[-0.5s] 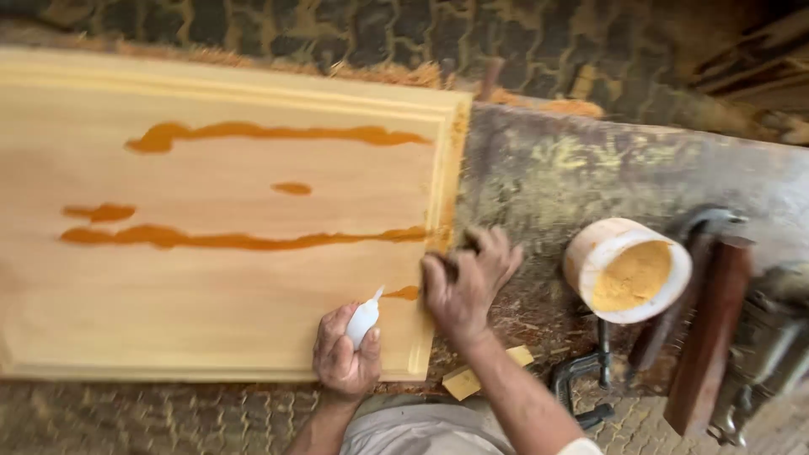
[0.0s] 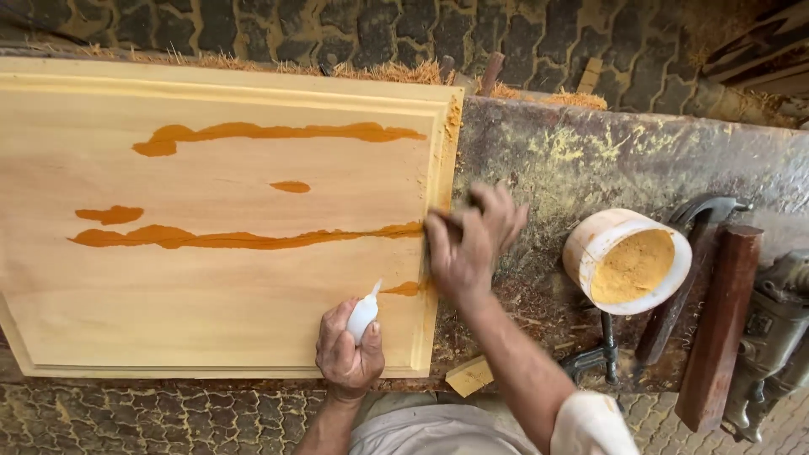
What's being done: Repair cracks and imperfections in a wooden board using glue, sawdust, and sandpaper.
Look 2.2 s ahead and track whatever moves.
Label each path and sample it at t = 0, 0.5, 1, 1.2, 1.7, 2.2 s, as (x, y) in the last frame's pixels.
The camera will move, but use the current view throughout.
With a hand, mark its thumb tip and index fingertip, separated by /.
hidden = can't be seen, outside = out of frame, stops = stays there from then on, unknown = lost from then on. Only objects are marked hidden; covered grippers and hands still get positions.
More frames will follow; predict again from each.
small white glue bottle: (363, 316) (365, 314) (362, 314) (368, 305) (418, 278) (422, 273)
small thin dark scraper: (449, 222) (449, 225) (463, 195) (457, 234) (465, 279) (464, 277)
left hand: (374, 320)/(360, 324) (376, 320)/(362, 322) (375, 319)/(359, 322) (379, 312)/(364, 307) (430, 284)/(418, 285) (433, 279)/(422, 274)
right hand: (432, 213)/(451, 218) (429, 220)/(447, 224) (445, 192)/(467, 193) (433, 236)/(454, 238) (452, 279)/(472, 276) (450, 278)/(472, 275)

